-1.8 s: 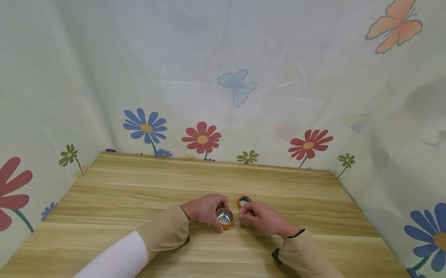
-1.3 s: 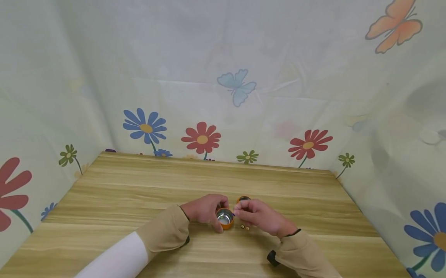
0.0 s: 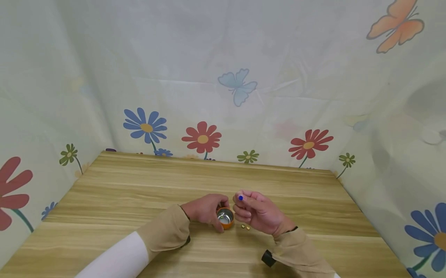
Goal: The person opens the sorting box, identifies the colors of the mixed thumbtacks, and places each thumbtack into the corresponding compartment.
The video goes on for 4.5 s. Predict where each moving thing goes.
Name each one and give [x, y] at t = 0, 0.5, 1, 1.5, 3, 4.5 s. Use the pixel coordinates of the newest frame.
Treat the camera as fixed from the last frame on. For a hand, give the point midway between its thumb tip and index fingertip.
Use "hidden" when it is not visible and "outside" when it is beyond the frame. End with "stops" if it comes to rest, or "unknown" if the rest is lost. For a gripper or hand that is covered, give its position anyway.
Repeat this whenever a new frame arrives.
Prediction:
right hand: [246, 199] [247, 198] [243, 199] [243, 199] [241, 203] [230, 210]

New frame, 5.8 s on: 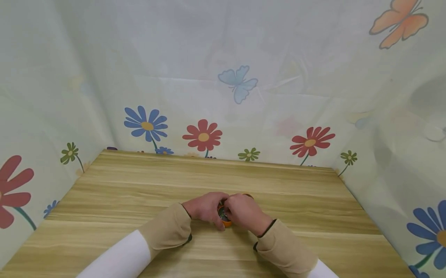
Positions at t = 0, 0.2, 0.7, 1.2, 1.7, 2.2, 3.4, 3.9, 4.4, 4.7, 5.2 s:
black thumbtack: hidden hidden hidden [244, 224] [244, 224] hidden [234, 206] [237, 201] [240, 197] stops
right hand: [232, 210] [232, 210] [233, 209] [232, 209] [247, 215] [248, 219] [238, 208] [241, 203] [246, 199] stops

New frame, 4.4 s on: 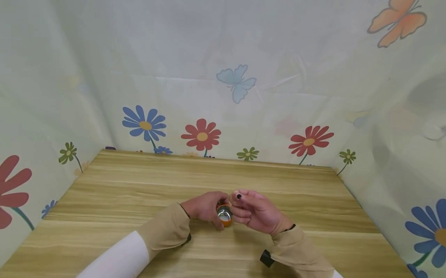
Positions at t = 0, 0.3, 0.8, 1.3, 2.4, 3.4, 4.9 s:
black thumbtack: [238, 196] [238, 197] [238, 197] [240, 194] [237, 196] [229, 204] hidden
right hand: [244, 198] [244, 199] [244, 199] [243, 197] [241, 197] [234, 203] [227, 211]

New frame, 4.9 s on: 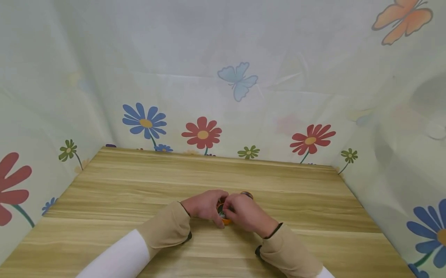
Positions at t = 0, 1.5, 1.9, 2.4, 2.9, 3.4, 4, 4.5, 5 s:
right hand: [228, 209] [227, 211] [226, 211] [233, 208] [243, 213] [250, 219] [253, 219] [250, 218] [240, 211]

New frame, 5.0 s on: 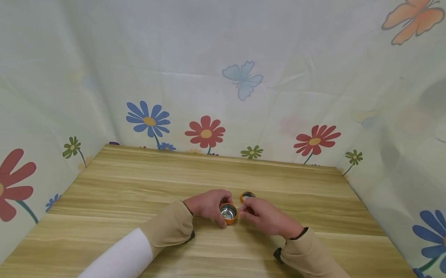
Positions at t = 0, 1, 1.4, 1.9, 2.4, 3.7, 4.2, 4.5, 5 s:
orange thumbtack: hidden [237, 206] [241, 200] [242, 198] [244, 194] [244, 200] [243, 198] [242, 196] [234, 197]
right hand: [243, 212] [241, 205] [245, 202] [246, 200] [247, 196] [247, 200] [246, 198] [245, 198] [237, 198]

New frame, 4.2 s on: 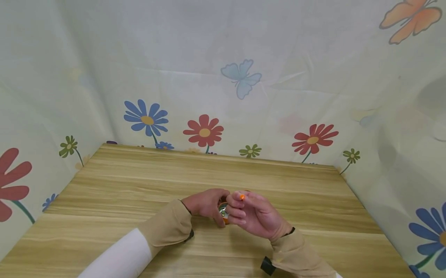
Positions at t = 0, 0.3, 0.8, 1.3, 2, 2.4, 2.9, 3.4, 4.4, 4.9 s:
orange thumbtack: [242, 197] [240, 195] [232, 196] hidden hidden hidden hidden hidden hidden hidden
right hand: [245, 197] [244, 197] [235, 197] [231, 209] [231, 209] [233, 209] [233, 209] [233, 209] [244, 195] [245, 194]

